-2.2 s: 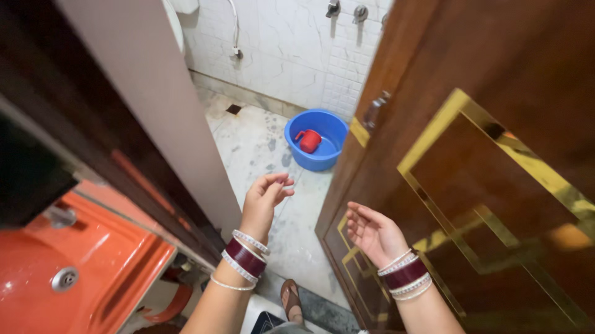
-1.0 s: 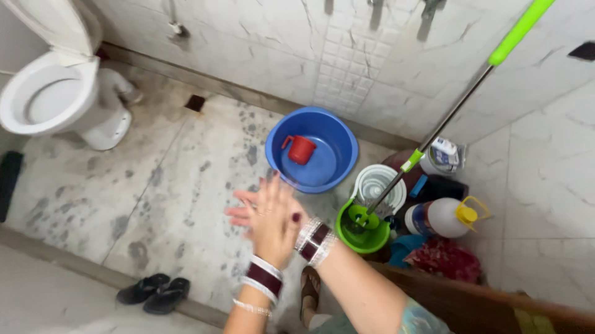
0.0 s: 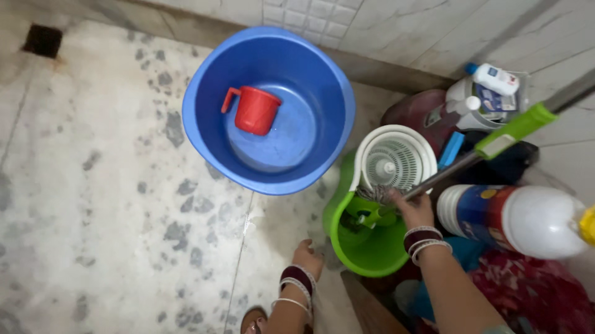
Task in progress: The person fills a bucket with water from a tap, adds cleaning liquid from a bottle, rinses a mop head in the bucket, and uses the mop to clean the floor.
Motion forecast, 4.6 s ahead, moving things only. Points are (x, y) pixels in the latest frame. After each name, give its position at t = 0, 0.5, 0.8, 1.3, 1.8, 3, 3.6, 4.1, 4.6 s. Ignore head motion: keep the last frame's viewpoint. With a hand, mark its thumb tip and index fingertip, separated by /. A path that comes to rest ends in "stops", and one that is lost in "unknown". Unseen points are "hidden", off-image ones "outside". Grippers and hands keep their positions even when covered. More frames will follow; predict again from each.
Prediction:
green-handled spin mop: (511, 133) (494, 162) (464, 172) (387, 189) (215, 187) outside (562, 286) hidden hidden
green mop bucket with white spinner: (379, 202) (376, 202) (376, 203) (297, 250) (175, 280) (180, 286) stops
left hand: (322, 256)/(311, 240) (346, 248)/(328, 234) (348, 253)/(330, 239) (236, 257)/(224, 247) (113, 274)/(95, 257) unknown
right hand: (393, 192)/(409, 186) (406, 189)/(400, 194) (390, 195)/(387, 199) (298, 229)/(291, 229) (165, 210)/(174, 223) unknown

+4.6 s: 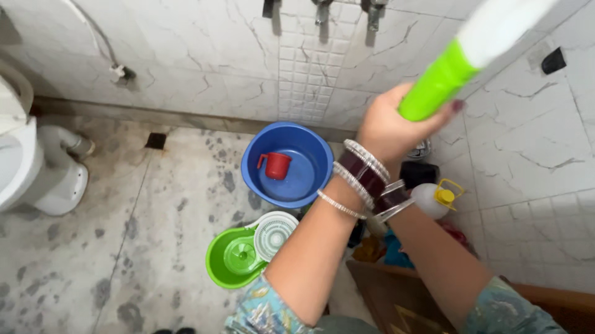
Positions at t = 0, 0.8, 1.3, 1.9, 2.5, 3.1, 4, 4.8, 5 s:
green-handled spin mop: (432, 90) (259, 134) (237, 157) (203, 194) (42, 213) (41, 267) outside (204, 283) (204, 283)
left hand: (446, 114)/(426, 93) (274, 127)/(256, 107) (280, 167)/(282, 175) (159, 143)/(156, 170) outside outside outside (159, 244)/(169, 237) (185, 184)/(192, 179)
right hand: (355, 142)/(360, 136) (289, 170)/(291, 157) (286, 136)/(279, 117) (306, 216)/(322, 207) (305, 185)/(301, 177) (277, 196)/(282, 187) (230, 260)/(227, 258) (241, 229)/(237, 225) (282, 177)/(278, 174)

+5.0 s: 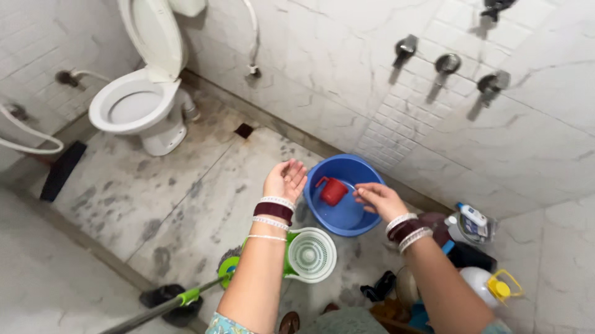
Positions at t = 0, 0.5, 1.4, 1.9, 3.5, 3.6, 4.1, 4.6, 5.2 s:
left hand: (286, 164)/(293, 163) (327, 137)/(334, 137) (355, 130)/(359, 132) (409, 91)/(414, 93) outside outside outside outside outside
right hand: (362, 191)/(357, 188) (432, 116)/(436, 115) (463, 71)/(457, 59) (487, 58)/(495, 42) outside outside unknown

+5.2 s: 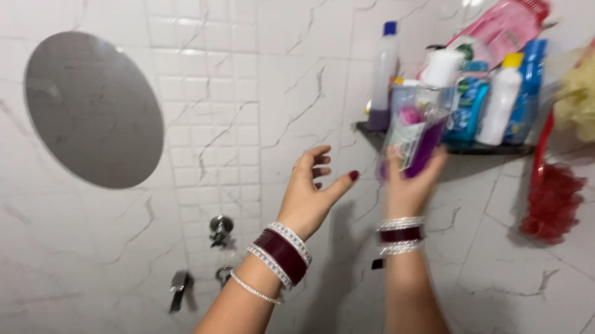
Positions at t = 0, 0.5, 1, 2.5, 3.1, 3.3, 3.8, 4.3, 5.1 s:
bottle of purple cleaning liquid: (416, 135) outside outside hidden hidden hidden hidden hidden hidden
white bottle cap: (443, 68) (103, 296) outside outside outside outside outside outside outside
left hand: (351, 179)/(326, 150) outside/(64, 322) outside outside unknown
right hand: (390, 150)/(433, 140) (118, 289)/(122, 272) outside outside outside outside outside outside outside

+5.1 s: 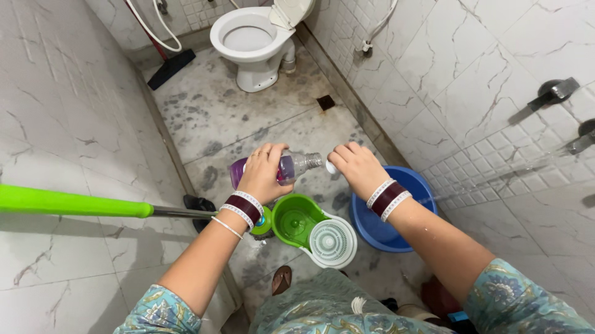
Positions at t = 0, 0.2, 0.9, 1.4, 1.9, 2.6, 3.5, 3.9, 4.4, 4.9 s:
bottle of purple cleaning liquid: (271, 169) (268, 169) (268, 168) (271, 167) (297, 172) outside hidden hidden hidden hidden
white bottle cap: (333, 165) (335, 162) (313, 158) (319, 159) (348, 163) outside hidden hidden hidden hidden
left hand: (291, 184)/(286, 147) (290, 183)/(285, 148) (295, 183)/(290, 144) (298, 184)/(296, 143) (326, 184)/(324, 146) outside unknown
right hand: (342, 169)/(331, 160) (343, 165)/(335, 155) (319, 156)/(328, 146) (323, 161)/(334, 157) (350, 148)/(356, 154) (564, 191)/outside unknown

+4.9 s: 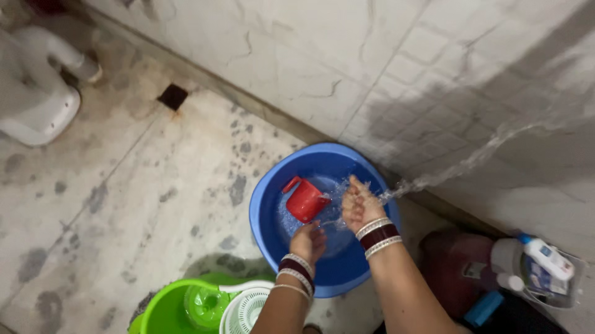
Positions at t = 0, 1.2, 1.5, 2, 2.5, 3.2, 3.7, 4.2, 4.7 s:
red plastic mug: (305, 199) (305, 199) (305, 199) (305, 199) (307, 207) (324, 220) (226, 322) outside (371, 313)
left hand: (313, 223)/(318, 222) (344, 196)/(351, 196) (352, 209)/(358, 206) (281, 223)/(276, 228) (239, 246)/(235, 234) (225, 293)/(224, 283) outside/(200, 330) outside/(199, 329) (246, 303)/(249, 304)
right hand: (356, 182)/(354, 190) (360, 200)/(350, 211) (372, 211)/(367, 211) (320, 226)/(323, 218) (308, 221)/(317, 207) (329, 247)/(318, 238) outside/(201, 332) outside (369, 315)/(377, 303)

